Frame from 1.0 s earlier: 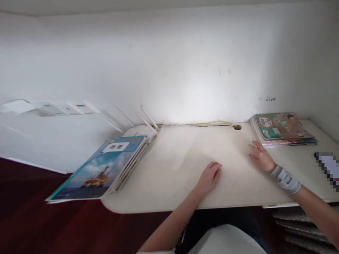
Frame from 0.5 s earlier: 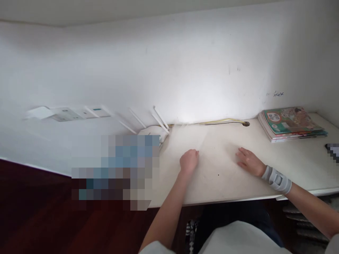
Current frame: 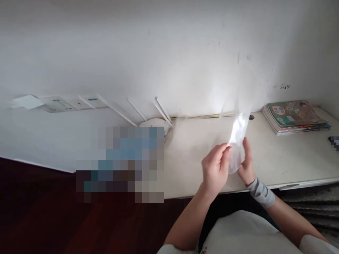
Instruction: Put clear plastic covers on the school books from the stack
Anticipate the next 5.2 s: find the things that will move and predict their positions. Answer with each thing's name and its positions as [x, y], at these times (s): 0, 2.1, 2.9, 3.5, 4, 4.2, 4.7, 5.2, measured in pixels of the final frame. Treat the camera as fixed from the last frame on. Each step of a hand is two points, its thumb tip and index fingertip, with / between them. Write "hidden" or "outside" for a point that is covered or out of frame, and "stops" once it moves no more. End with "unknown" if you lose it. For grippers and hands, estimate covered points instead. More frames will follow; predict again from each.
blue physics textbook: [122, 159] [182, 129] [212, 150] [216, 147] [223, 148] [225, 147] [226, 148] [228, 153]
clear plastic book cover: [239, 127] [247, 147] [250, 148] [250, 148] [256, 144] [259, 143] stops
left hand: [226, 149]/[230, 148] [173, 146]/[167, 130] [196, 155]/[193, 150] [223, 160]/[210, 142] [248, 157]/[252, 155] [254, 160]/[257, 158] [255, 163]/[259, 160] [256, 164]/[259, 160]
right hand: [235, 156]/[246, 140] [259, 164]/[258, 155] [259, 163]/[258, 155] [260, 163]/[258, 155] [266, 157]/[262, 150] [268, 156]/[263, 149] [263, 158]/[263, 149] [263, 157]/[264, 149]

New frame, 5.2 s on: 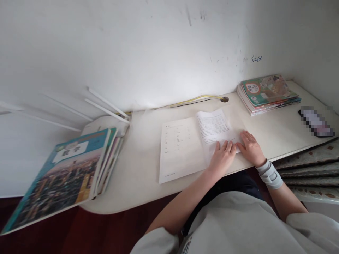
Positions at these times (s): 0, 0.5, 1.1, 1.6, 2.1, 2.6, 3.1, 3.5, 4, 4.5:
blue physics textbook: [199, 145] [200, 145] [200, 143] [201, 144] [202, 147] [202, 147] [201, 141] [200, 144] [201, 144] [204, 141]
left hand: [231, 152]/[235, 146] [235, 156]/[236, 151] [230, 152]/[231, 155] [229, 152]/[232, 154] [216, 113]/[216, 114] [216, 110]/[218, 106] [222, 147]/[219, 130] [213, 161]/[219, 149] [214, 157]/[222, 151] [217, 157]/[225, 151]
right hand: [238, 143]/[239, 133] [237, 145]/[233, 138] [228, 118]/[224, 114] [228, 117]/[228, 119] [226, 115]/[225, 113] [225, 115]/[222, 111] [238, 143]/[239, 129] [238, 148]/[240, 133] stops

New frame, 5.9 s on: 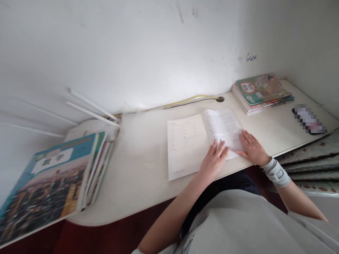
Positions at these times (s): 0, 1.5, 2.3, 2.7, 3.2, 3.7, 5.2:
blue physics textbook: [207, 143] [212, 139] [218, 132] [235, 133] [229, 137] [232, 137] [226, 138]
clear plastic book cover: [230, 134] [192, 143] [202, 140] [219, 139] [208, 143] [206, 142] [192, 144]
left hand: [221, 157]/[228, 150] [165, 148]/[163, 154] [185, 127]/[184, 136] [150, 161]/[151, 167] [205, 151]/[201, 142] [216, 153]/[211, 143] [195, 162]/[187, 151]
right hand: [236, 152]/[239, 135] [211, 160]/[208, 149] [224, 132]/[224, 136] [255, 134]/[254, 134] [223, 139]/[219, 130] [210, 142]/[206, 134] [203, 154]/[200, 139]

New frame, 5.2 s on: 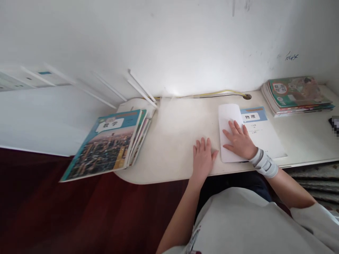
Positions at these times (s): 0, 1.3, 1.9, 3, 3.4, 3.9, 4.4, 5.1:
blue physics textbook: [249, 134] [245, 135] [243, 136] [244, 137] [243, 137] stops
clear plastic book cover: [215, 134] [208, 136] [202, 133] [210, 138] [209, 137] [209, 136] [207, 139] [206, 137]
left hand: [215, 151]/[209, 140] [203, 153]/[206, 140] [206, 151]/[208, 139] [212, 150]/[212, 142] [215, 150]/[213, 141] [220, 153]/[218, 144] [218, 155]/[217, 146] [201, 118]/[198, 118]
right hand: [224, 145]/[223, 131] [216, 165]/[215, 149] [210, 178]/[213, 151] [219, 122]/[219, 118] [218, 119]/[217, 115] [217, 116]/[214, 110] [218, 122]/[218, 113] [222, 126]/[221, 118]

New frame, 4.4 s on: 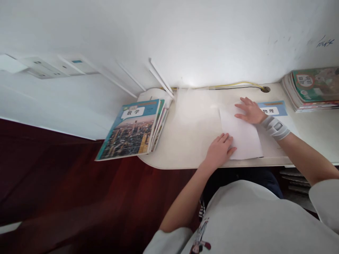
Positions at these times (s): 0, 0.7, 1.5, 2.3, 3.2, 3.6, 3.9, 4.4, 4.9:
clear plastic book cover: [222, 130] [220, 128] [219, 129] [213, 129] [221, 133] [220, 133] [219, 133] [222, 134] [223, 133]
left hand: [233, 146]/[232, 137] [216, 109]/[213, 109] [220, 113]/[217, 110] [206, 104]/[208, 97] [233, 157]/[236, 156] [233, 161]/[237, 160] [202, 142]/[203, 135] [223, 150]/[212, 155] [222, 151]/[215, 152]
right hand: [234, 114]/[234, 105] [238, 118]/[236, 110] stops

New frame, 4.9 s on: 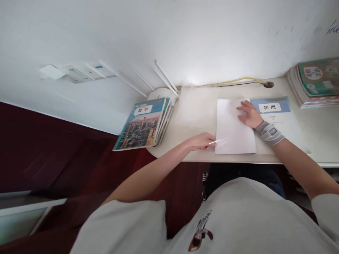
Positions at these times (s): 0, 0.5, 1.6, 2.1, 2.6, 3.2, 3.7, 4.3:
blue physics textbook: [253, 126] [253, 127] [254, 127] [254, 125] [268, 135] [263, 135] [256, 134] [254, 134]
clear plastic book cover: [221, 129] [225, 128] [231, 128] [235, 124] [268, 133] [263, 135] [255, 136] [255, 135]
left hand: [219, 147]/[213, 148] [225, 142]/[224, 134] [209, 133]/[203, 128] [193, 118]/[213, 113] [264, 140]/[258, 112] [241, 114]/[236, 100] [226, 136]/[225, 128] [228, 111]/[224, 116]
right hand: [239, 117]/[236, 109] [235, 116]/[236, 107] [235, 115]/[242, 104] [238, 129]/[241, 113] [318, 118]/[276, 112] [299, 141]/[306, 127] [279, 115]/[276, 102] [279, 111]/[282, 111]

